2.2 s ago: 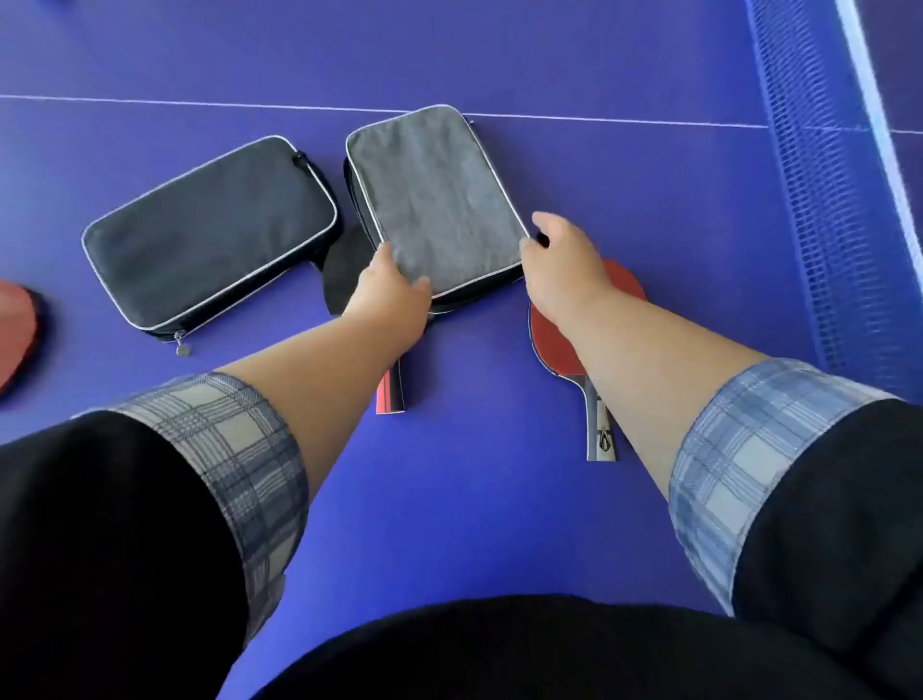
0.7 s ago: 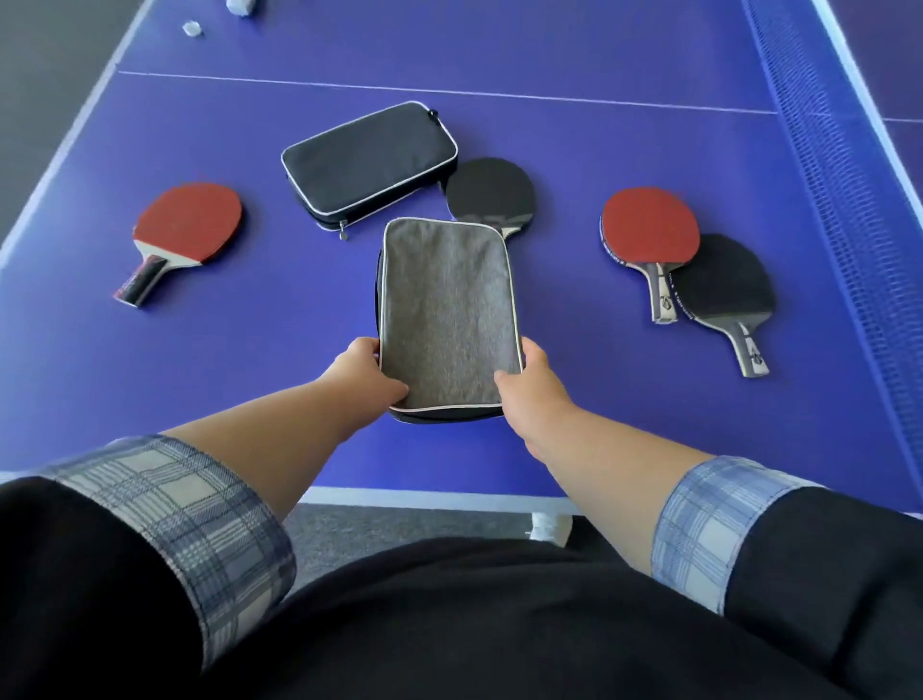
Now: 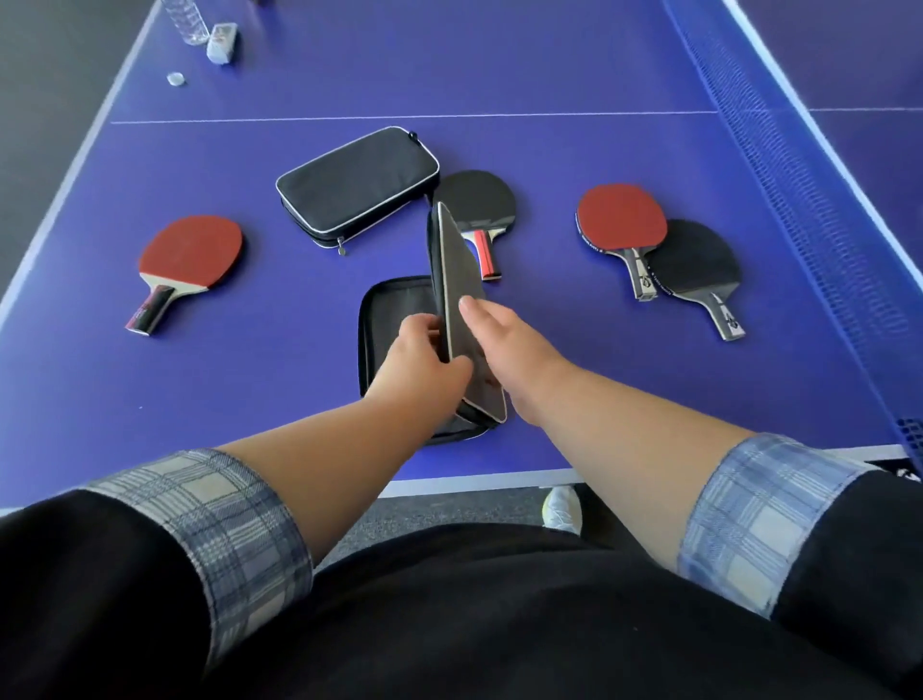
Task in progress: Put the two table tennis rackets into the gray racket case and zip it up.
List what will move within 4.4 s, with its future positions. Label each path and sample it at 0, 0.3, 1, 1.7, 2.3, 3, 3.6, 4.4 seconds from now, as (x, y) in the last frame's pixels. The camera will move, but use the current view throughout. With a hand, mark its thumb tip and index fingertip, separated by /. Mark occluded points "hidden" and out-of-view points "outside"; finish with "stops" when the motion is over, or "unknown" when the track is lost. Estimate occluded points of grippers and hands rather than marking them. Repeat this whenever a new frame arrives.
gray racket case: (433, 325) (480, 318) (496, 362) stops
red racket with gray handle: (625, 231) (625, 231) (625, 231) (626, 227) (536, 239) (411, 322) (415, 342) (420, 339)
left hand: (463, 353)/(445, 321) (569, 399)/(563, 341) (587, 367)/(578, 365) (642, 274)/(656, 270) (532, 248)/(540, 266) (385, 344)/(391, 350) (385, 363)/(382, 362) (374, 357)/(381, 343)
right hand: (458, 298)/(460, 304) (575, 323)/(572, 272) (638, 344)/(632, 353) (639, 281)/(631, 289) (569, 312)/(557, 312) (442, 399)/(428, 386) (445, 413)/(443, 399) (437, 414)/(454, 372)

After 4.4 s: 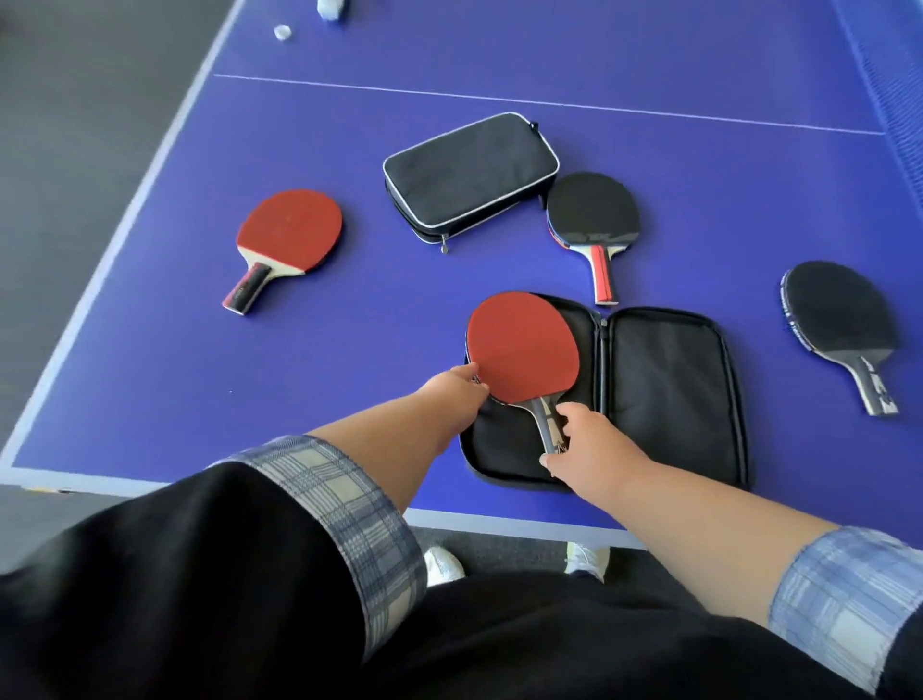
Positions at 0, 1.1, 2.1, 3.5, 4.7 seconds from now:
red racket with gray handle: (526, 364) (543, 365) (553, 358) (558, 421) (558, 421)
black racket with red-striped handle: (594, 225) (594, 225) (596, 225) (534, 346) (529, 367)
left hand: (481, 382)/(485, 363) (489, 393)/(487, 357) (560, 326)/(556, 308) (527, 404)/(524, 409) (518, 429)/(503, 434)
right hand: (541, 455)/(559, 406) (536, 467)/(563, 442) (601, 317)/(596, 306) (576, 365)/(575, 356) (580, 381)/(586, 381)

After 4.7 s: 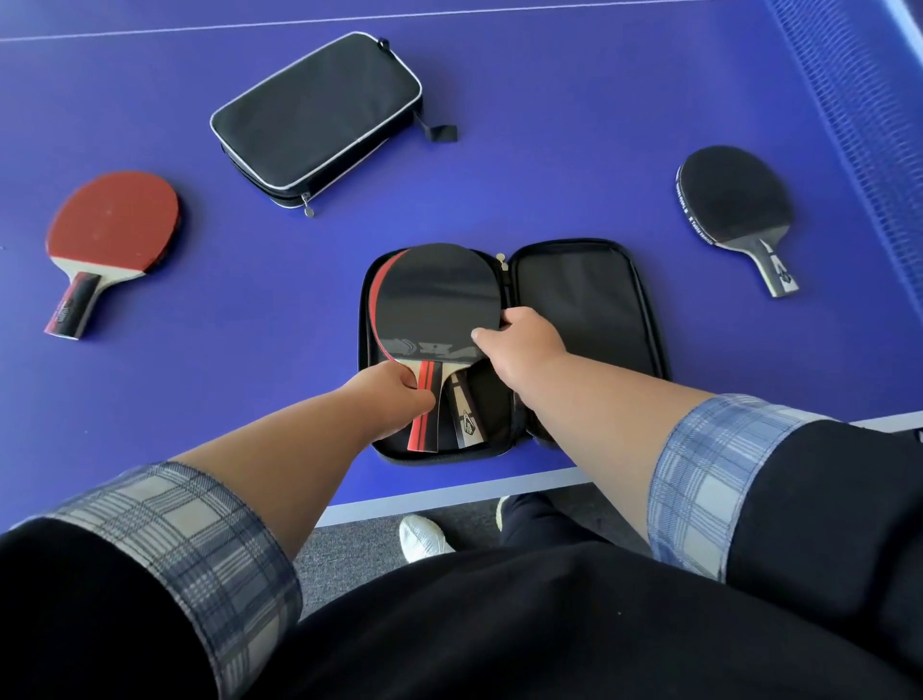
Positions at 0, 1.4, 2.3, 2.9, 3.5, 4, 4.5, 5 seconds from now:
gray racket case: (512, 349) (432, 354) (508, 346) (485, 325) (481, 324) (480, 323) (476, 324) (494, 347)
left hand: (423, 395)/(407, 404) (381, 295)/(365, 261) (567, 273)/(562, 235) (571, 272)/(538, 239) (571, 272)/(540, 239) (572, 272)/(540, 238) (571, 274)/(540, 241) (574, 259)/(559, 263)
right hand: (481, 328)/(490, 326) (523, 269)/(516, 247) (606, 387)/(602, 390) (566, 377)/(609, 369) (580, 368)/(601, 366) (601, 385)/(596, 399) (637, 314)/(632, 313) (591, 255)/(583, 262)

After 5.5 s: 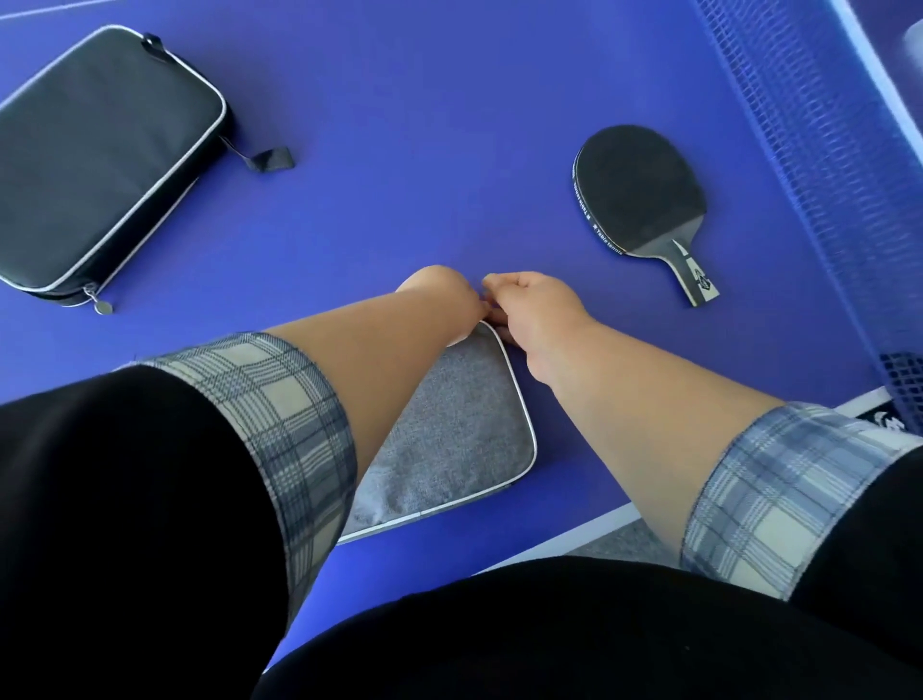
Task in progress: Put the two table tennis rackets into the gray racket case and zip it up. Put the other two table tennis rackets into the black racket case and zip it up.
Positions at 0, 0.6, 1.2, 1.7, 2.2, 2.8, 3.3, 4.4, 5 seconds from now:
gray racket case: (411, 430) (419, 408) (416, 400) (399, 418) (411, 428) (439, 416) (798, 344) outside (851, 283)
left hand: (450, 319)/(473, 300) (378, 299)/(410, 282) (294, 320)/(301, 304) (266, 430)/(268, 440) (313, 509)/(312, 534) (338, 423)/(326, 416) (622, 282)/(603, 260) (697, 220)/(680, 147) (231, 388)/(155, 329)
right hand: (489, 277)/(488, 300) (520, 303)/(523, 325) (379, 339)/(391, 294) (381, 334)/(394, 295) (377, 333)/(392, 292) (519, 367)/(545, 344) (798, 367)/(806, 375) (767, 258)/(763, 223) (371, 307)/(380, 239)

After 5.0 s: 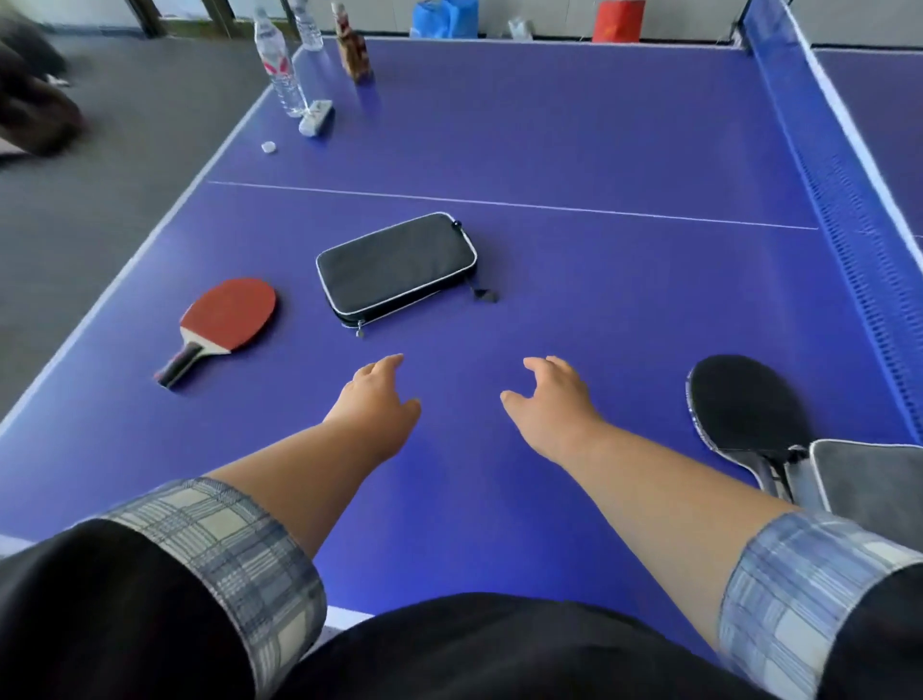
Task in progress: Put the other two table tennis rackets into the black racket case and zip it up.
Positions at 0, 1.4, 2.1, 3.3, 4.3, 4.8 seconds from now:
black racket case: (397, 267) (415, 303) (500, 422) (552, 431) (536, 439) (545, 432)
black racket with gray handle: (748, 420) (748, 420) (748, 420) (748, 420) (735, 409) (639, 384)
left hand: (411, 396)/(394, 351) (355, 347)/(347, 346) (496, 546)/(469, 505) (673, 551)/(670, 492) (642, 551)/(639, 498) (565, 392)/(564, 389)
right hand: (507, 388)/(530, 356) (477, 308)/(482, 300) (524, 440)/(547, 412) (658, 465)/(642, 478) (723, 472)/(753, 468) (636, 455)/(659, 445)

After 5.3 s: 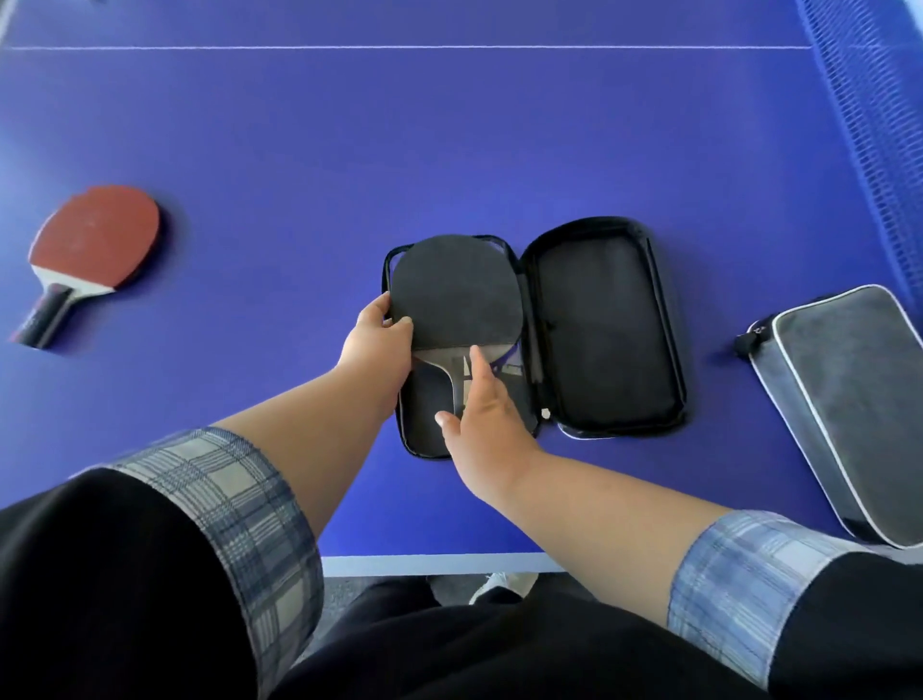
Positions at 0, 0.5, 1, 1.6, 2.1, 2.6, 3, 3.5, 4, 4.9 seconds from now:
red racket with black-and-red handle: (91, 250) (91, 250) (91, 250) (91, 250) (99, 250) (123, 255) (274, 236) (446, 301) (454, 312) (456, 297)
left hand: (402, 325)/(394, 292) (406, 341)/(383, 308) (410, 341)/(380, 316) (323, 363)/(280, 323) (1, 343)/outside (88, 339)/(79, 361) (204, 326)/(210, 329) (391, 302)/(387, 288) (406, 311)/(396, 292) (575, 299)/(563, 273)
right hand: (440, 410)/(476, 345) (442, 439)/(456, 362) (466, 433)/(459, 370) (367, 389)/(378, 343) (104, 337)/(160, 306) (74, 318)/(102, 319) (216, 305)/(239, 310) (403, 376)/(419, 385) (419, 386)/(438, 394) (665, 318)/(677, 317)

